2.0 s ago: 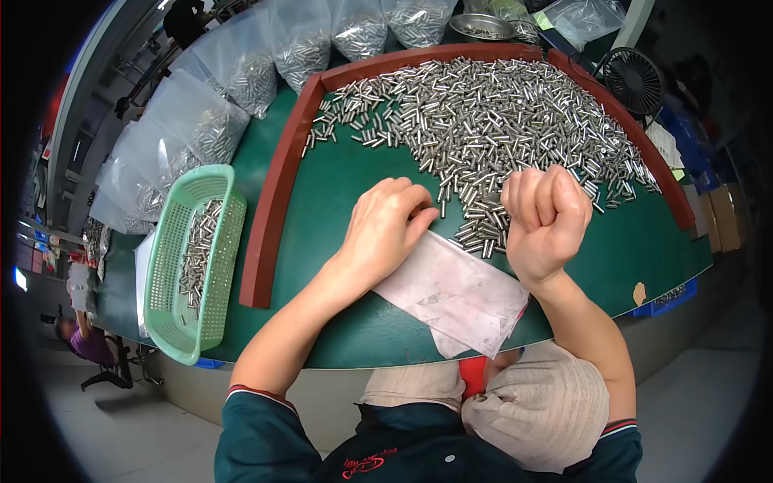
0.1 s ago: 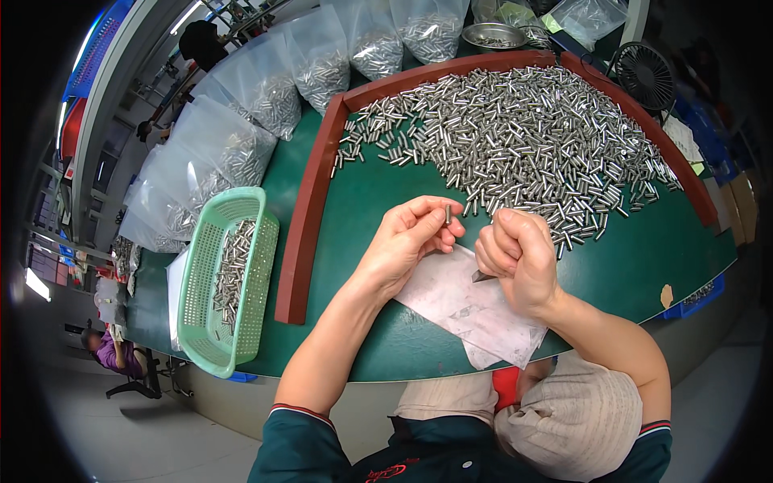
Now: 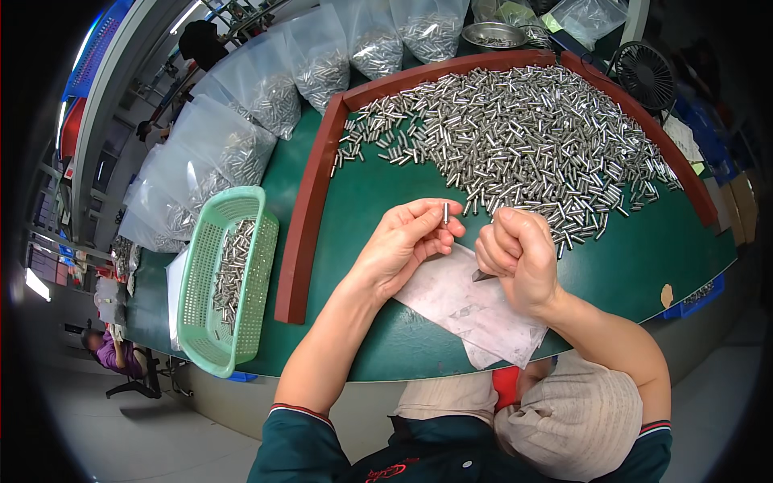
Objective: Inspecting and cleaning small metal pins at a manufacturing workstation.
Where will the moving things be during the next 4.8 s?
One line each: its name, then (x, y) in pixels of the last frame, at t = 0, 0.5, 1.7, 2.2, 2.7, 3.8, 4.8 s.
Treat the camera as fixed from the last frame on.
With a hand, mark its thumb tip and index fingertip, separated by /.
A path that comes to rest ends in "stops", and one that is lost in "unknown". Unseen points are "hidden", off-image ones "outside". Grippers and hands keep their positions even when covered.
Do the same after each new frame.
small steel pin: hidden hidden (451, 212) (448, 211) (417, 180) hidden hidden
small steel pin: hidden hidden hidden hidden hidden (440, 208) (461, 264)
left hand: (437, 206)/(455, 210) (436, 198)/(450, 210) (447, 213)/(455, 210) (443, 206)/(456, 211) (411, 187)/(403, 179) (439, 211)/(443, 210) (458, 265)/(447, 260)

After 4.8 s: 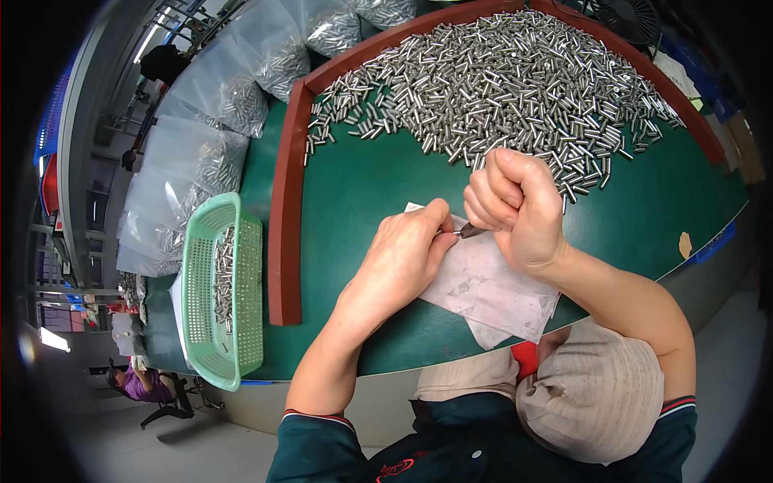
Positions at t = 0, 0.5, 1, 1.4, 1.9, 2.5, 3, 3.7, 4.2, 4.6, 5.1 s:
small steel pin: (454, 233) (455, 232) (454, 233) (454, 228) (400, 189) hidden hidden hidden hidden hidden hidden
small steel pin: hidden hidden hidden hidden hidden (443, 166) (452, 234) (452, 236) (454, 234) (453, 234) (417, 195)
left hand: (450, 235)/(438, 231) (450, 235)/(438, 233) (449, 236)/(441, 234) (445, 227)/(435, 229) (378, 150)/(399, 166) (427, 175)/(422, 167) (443, 241)/(440, 233) (443, 241)/(438, 234) (445, 241)/(440, 236) (441, 239)/(435, 241) (404, 192)/(418, 190)
right hand: (497, 150)/(519, 202) (501, 150)/(520, 203) (481, 170)/(500, 216) (485, 163)/(506, 210) (488, 156)/(510, 201) (487, 150)/(512, 198) (502, 147)/(521, 200) (498, 151)/(518, 205) (494, 155)/(514, 206) (478, 172)/(500, 217) (487, 160)/(511, 208)

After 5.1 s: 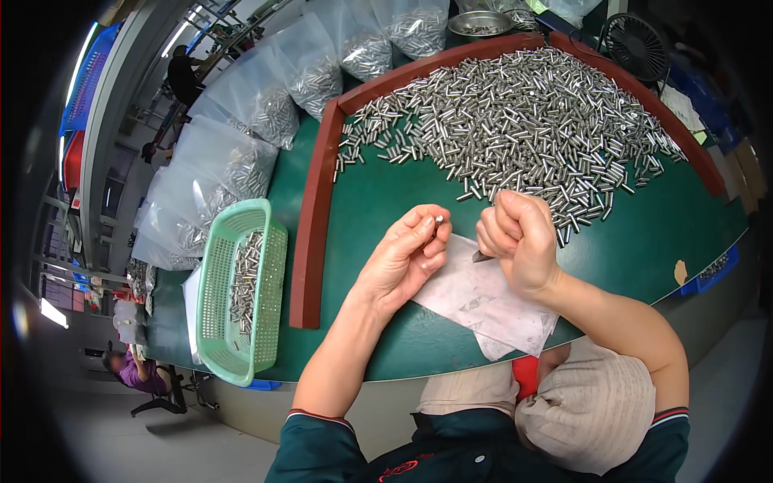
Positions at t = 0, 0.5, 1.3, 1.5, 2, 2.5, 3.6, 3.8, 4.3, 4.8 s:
small steel pin: hidden hidden hidden (442, 218) (451, 230) (450, 228) (472, 263) stops
left hand: (428, 216)/(439, 216) (427, 216)/(438, 223) (442, 196)/(442, 209) (433, 212)/(442, 210) (438, 226)/(444, 225) (443, 225)/(454, 228) (461, 268)/(451, 267) stops

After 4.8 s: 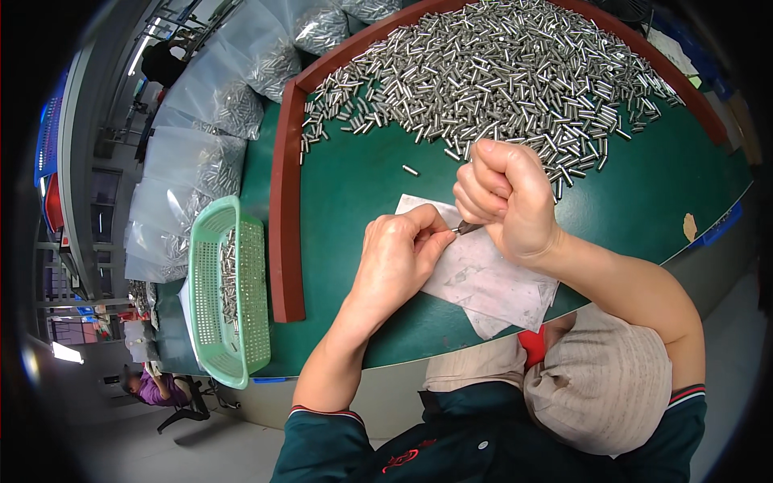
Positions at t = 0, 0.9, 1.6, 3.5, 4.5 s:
small steel pin: (454, 231) (422, 198) hidden hidden hidden
small steel pin: hidden hidden hidden (427, 194) (449, 224)
left hand: (443, 236)/(434, 236) (408, 195)/(418, 195) (389, 168)/(405, 196) (416, 196)/(424, 193) (441, 229)/(433, 228)

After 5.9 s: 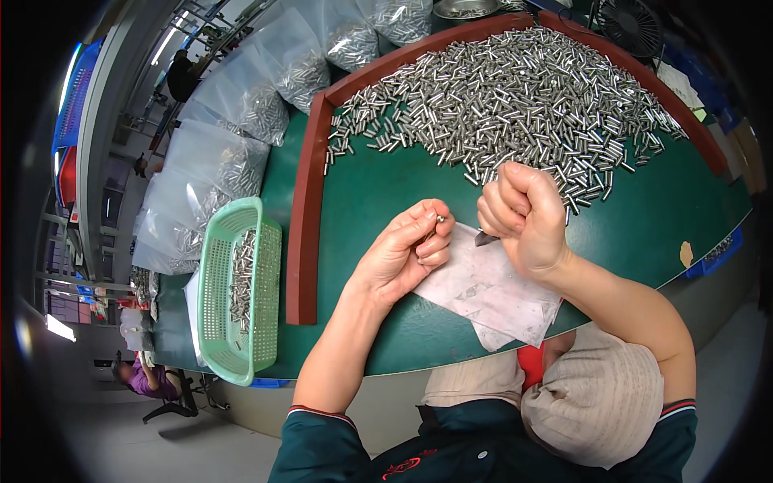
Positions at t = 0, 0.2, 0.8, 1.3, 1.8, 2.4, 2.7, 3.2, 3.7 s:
dark metal scraper blade: hidden (485, 239) (508, 197) (509, 203) (509, 206) (504, 212) (504, 216) (490, 240) (486, 241)
left hand: (429, 213)/(438, 215) (431, 213)/(439, 214) (478, 232)/(468, 226) (478, 232)/(470, 227) (464, 251)/(452, 247) (470, 245)/(440, 252) (467, 243)/(443, 247) (458, 247)/(449, 244) (458, 249)/(450, 243)

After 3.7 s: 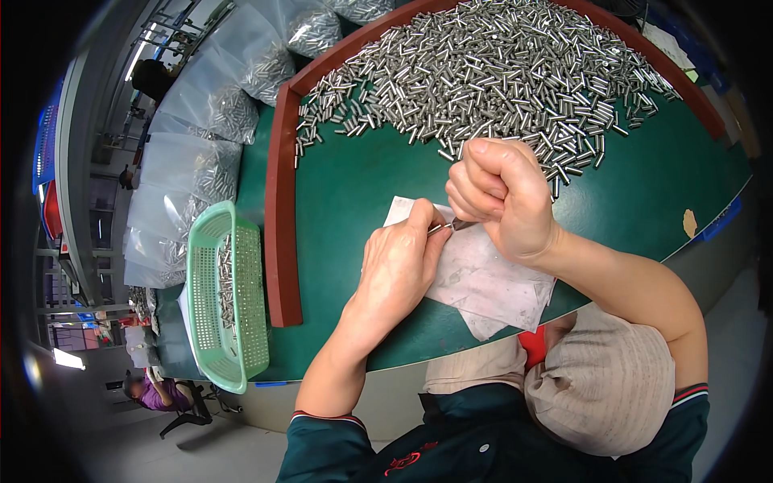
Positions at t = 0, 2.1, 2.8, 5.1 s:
dark metal scraper blade: (463, 223) (489, 175) stops
small steel pin: (441, 227) (411, 218) hidden hidden
left hand: (438, 232)/(428, 227) (453, 214)/(447, 205) (438, 198)/(452, 200) (467, 207)/(460, 199)
right hand: (470, 146)/(502, 193) (523, 85)/(542, 141) (520, 89)/(539, 137) (512, 90)/(535, 137)

